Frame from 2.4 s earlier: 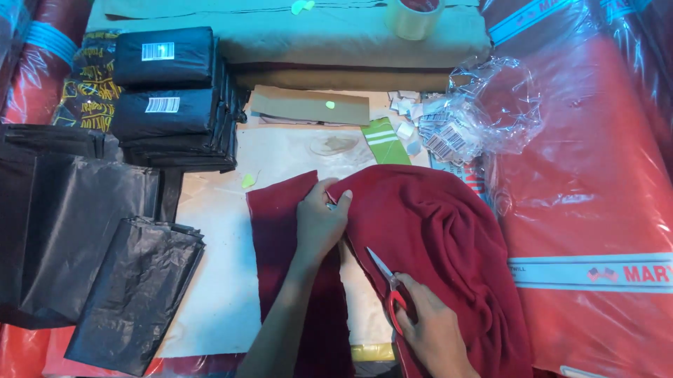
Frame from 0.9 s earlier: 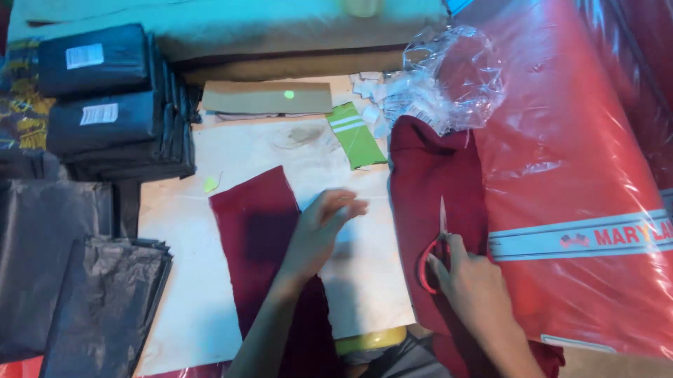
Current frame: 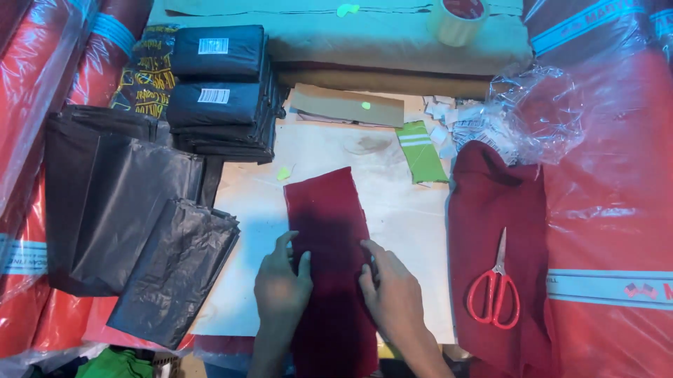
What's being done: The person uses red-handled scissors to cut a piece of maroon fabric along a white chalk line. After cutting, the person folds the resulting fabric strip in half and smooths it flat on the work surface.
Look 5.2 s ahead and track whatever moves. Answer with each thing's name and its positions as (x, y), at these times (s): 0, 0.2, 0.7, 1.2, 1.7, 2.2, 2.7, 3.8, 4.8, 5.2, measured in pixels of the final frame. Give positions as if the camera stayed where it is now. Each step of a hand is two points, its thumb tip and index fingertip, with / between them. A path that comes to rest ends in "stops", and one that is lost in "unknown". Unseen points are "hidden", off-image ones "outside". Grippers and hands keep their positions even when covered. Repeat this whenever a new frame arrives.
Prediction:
maroon fabric strip: (332, 268) (355, 262) (363, 255) (367, 241) (370, 238) (372, 240) (367, 250) (370, 245) (370, 245) (376, 242)
left hand: (306, 257)/(296, 234) (329, 239)/(322, 218) (339, 163)/(334, 154) (358, 150)/(357, 143) (382, 179)/(380, 150) (383, 177)/(381, 147) (386, 167)/(393, 154) (388, 170)/(393, 147) (388, 171)/(393, 146) (389, 178)/(383, 147)
right hand: (367, 270)/(363, 244) (395, 247)/(386, 234) (392, 272)/(387, 247) (355, 280)/(367, 241) (352, 283)/(365, 244) (353, 283)/(365, 242) (365, 210)/(382, 179) (333, 309)/(342, 264) (354, 318)/(364, 275) (333, 314)/(337, 271)

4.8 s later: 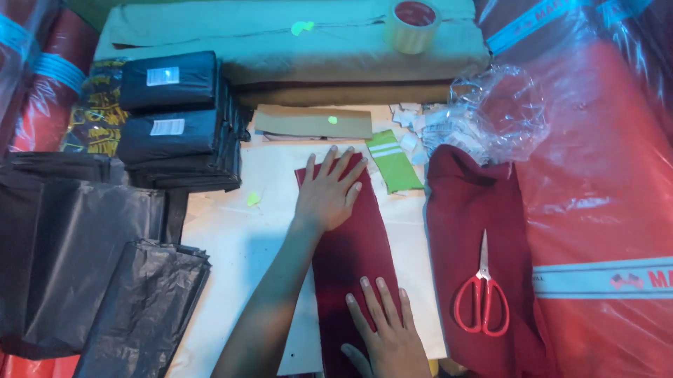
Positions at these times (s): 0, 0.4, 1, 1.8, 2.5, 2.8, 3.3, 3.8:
maroon fabric strip: (352, 262) (359, 259) (351, 266) (355, 258) (358, 273) (357, 274) (356, 279) (358, 281)
left hand: (362, 184)/(365, 158) (363, 191)/(354, 160) (313, 194)/(295, 177) (312, 183)/(304, 164) (314, 202)/(326, 192) (314, 210)/(327, 197) (313, 210)/(330, 197) (325, 210)/(330, 193)
right hand: (343, 343)/(347, 296) (320, 342)/(319, 296) (369, 256)/(372, 230) (373, 194)/(380, 181) (385, 192)/(377, 193) (387, 197)/(378, 197) (383, 206)/(373, 209) (386, 206)/(378, 211)

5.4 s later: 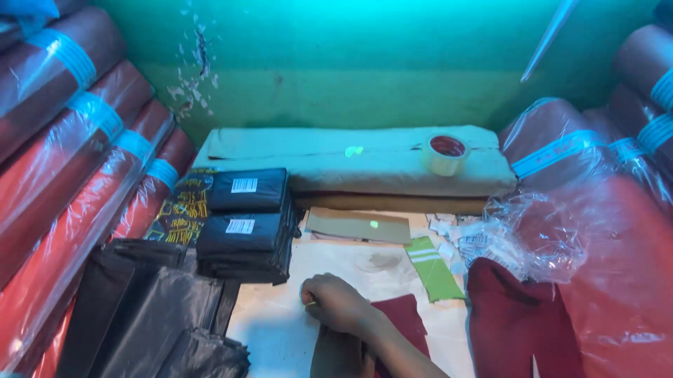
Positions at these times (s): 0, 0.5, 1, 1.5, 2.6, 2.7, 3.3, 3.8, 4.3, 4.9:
maroon fabric strip: hidden (393, 323) (385, 323) outside outside stops
small neon-green chalk piece: (310, 303) (363, 168) (371, 162) stops
right hand: (315, 304)/(311, 301) (365, 171)/(367, 170) (384, 189)/(383, 178) (411, 338)/(421, 319) (440, 359)/(427, 366) (442, 360)/(430, 369) (435, 376)/(429, 367) outside/(417, 363) outside/(424, 366) outside/(422, 363)

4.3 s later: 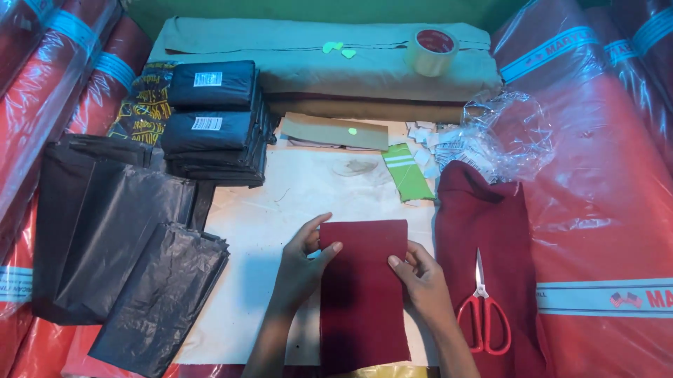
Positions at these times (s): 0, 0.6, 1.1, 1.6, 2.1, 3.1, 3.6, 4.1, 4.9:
maroon fabric strip: (364, 292) (364, 293) (364, 297) (362, 296) (364, 293) (368, 303) (372, 313) (370, 317) (377, 315)
left hand: (338, 246)/(332, 217) (337, 259)/(338, 246) (324, 250)/(336, 251) (336, 254)/(340, 245) (361, 279)/(355, 242) (355, 286)/(346, 256) (329, 308)/(344, 293) (330, 303)/(346, 305) (366, 322)/(365, 287)
right hand: (392, 259)/(387, 244) (390, 263)/(386, 241) (399, 276)/(390, 256) (390, 261)/(383, 243) (368, 275)/(368, 239) (387, 284)/(394, 245) (413, 315)/(392, 289) (414, 317)/(389, 305) (398, 342)/(393, 339)

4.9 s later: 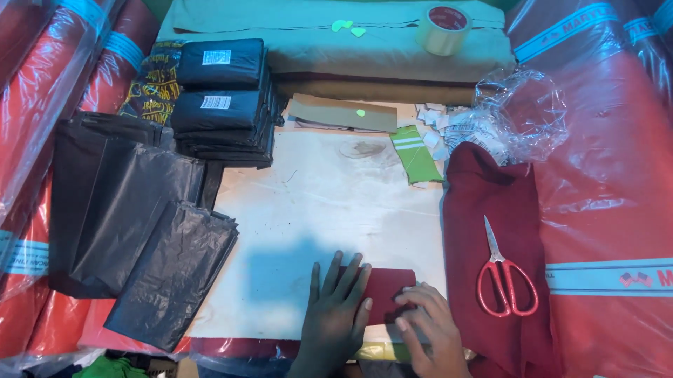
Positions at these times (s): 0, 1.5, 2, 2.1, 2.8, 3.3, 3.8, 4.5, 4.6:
maroon fabric strip: (381, 295) (371, 300) (381, 299) (378, 287) (372, 296) (374, 296) (371, 297) (366, 308) (366, 307)
left hand: (370, 303)/(369, 268) (350, 296)/(345, 273) (345, 288)/(345, 266) (342, 281)/(348, 266) (348, 269)/(365, 273) (351, 270)/(358, 259) (356, 277)/(360, 271) stops
right hand: (401, 321)/(397, 319) (399, 312)/(390, 277) (402, 301)/(401, 289) (401, 298)/(402, 286) (396, 276)/(376, 261) (398, 280)/(395, 268) (392, 282)/(390, 261) (385, 290)/(390, 283) (384, 288)/(393, 281)

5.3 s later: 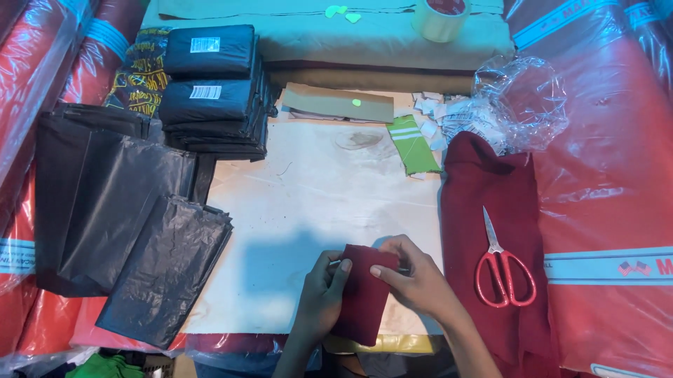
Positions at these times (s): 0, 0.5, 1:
maroon fabric strip: (364, 294) (369, 275) (398, 233)
left hand: (347, 260)/(352, 258) (352, 239)/(356, 235) (385, 237)/(369, 214)
right hand: (373, 268)/(380, 259) (385, 265)/(392, 235) (404, 238)/(406, 213)

